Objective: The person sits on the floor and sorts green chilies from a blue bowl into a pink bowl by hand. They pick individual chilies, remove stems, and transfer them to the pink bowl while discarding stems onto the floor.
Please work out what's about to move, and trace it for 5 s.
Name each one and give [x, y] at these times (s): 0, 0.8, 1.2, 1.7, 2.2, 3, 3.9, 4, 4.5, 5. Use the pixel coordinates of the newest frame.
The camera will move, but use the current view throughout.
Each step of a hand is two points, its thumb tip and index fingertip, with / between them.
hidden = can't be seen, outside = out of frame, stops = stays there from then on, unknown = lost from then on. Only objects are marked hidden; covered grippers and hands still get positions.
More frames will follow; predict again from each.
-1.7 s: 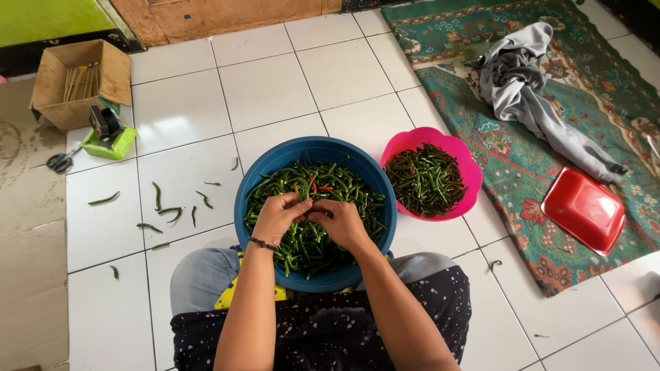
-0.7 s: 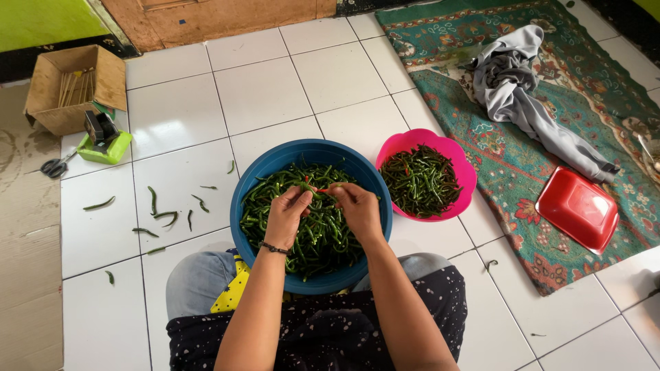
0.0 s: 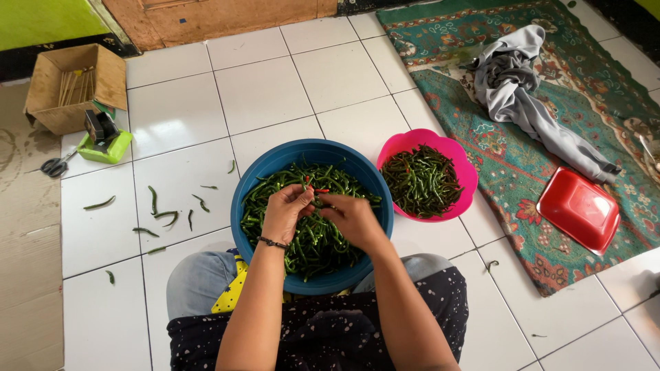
green chili: [316, 202] [337, 190] hidden hidden hidden hidden hidden hidden hidden hidden
green chili: hidden hidden hidden [329, 210] [315, 206] hidden hidden hidden hidden hidden
green chili: hidden hidden hidden hidden hidden hidden [291, 193] [293, 188] [305, 193] [313, 196]
left hand: [310, 192]/[312, 189] [314, 193]/[314, 190] [313, 191]/[312, 185] [303, 195]/[306, 197] [317, 202]/[319, 198] [290, 191]/[292, 187] [304, 197]/[310, 197] [307, 196]/[311, 194] [308, 195]/[310, 191] [314, 198]/[314, 197]
right hand: [324, 212]/[323, 196] [338, 190]/[338, 181] [374, 182]/[384, 169] [330, 214]/[337, 209] [315, 217]/[316, 213] [411, 177]/[425, 153] [329, 213]/[327, 212] [322, 216]/[318, 213] [323, 215]/[313, 214] [322, 207]/[317, 195]

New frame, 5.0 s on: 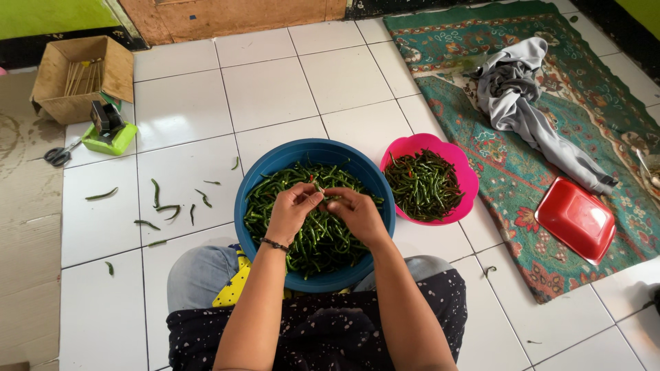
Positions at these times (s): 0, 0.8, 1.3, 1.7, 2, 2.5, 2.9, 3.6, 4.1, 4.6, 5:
small bunch of green chilies: hidden [323, 215] [337, 203] [339, 203] [335, 201] [333, 205] [346, 203] [332, 197] [335, 199] [345, 191] [384, 174]
green chili: hidden hidden hidden [296, 210] [303, 198] [314, 200] [310, 201] [316, 195] [316, 192] hidden hidden
left hand: [322, 194]/[322, 194] [306, 190]/[307, 190] [303, 218]/[286, 209] [304, 219]/[294, 217] [311, 206]/[312, 207] [311, 201]/[315, 195] [314, 204]/[318, 192] [317, 198]/[318, 190] [312, 198]/[313, 192] [303, 200]/[307, 202] [307, 207]/[305, 208]
right hand: [330, 204]/[325, 192] [320, 221]/[323, 216] [338, 192]/[335, 192] [337, 193]/[333, 188] [331, 200]/[330, 196] [331, 205]/[327, 204] [348, 196]/[338, 195] [331, 196]/[328, 190] [333, 194]/[324, 189] [344, 189]/[337, 183] [382, 181]/[376, 175]

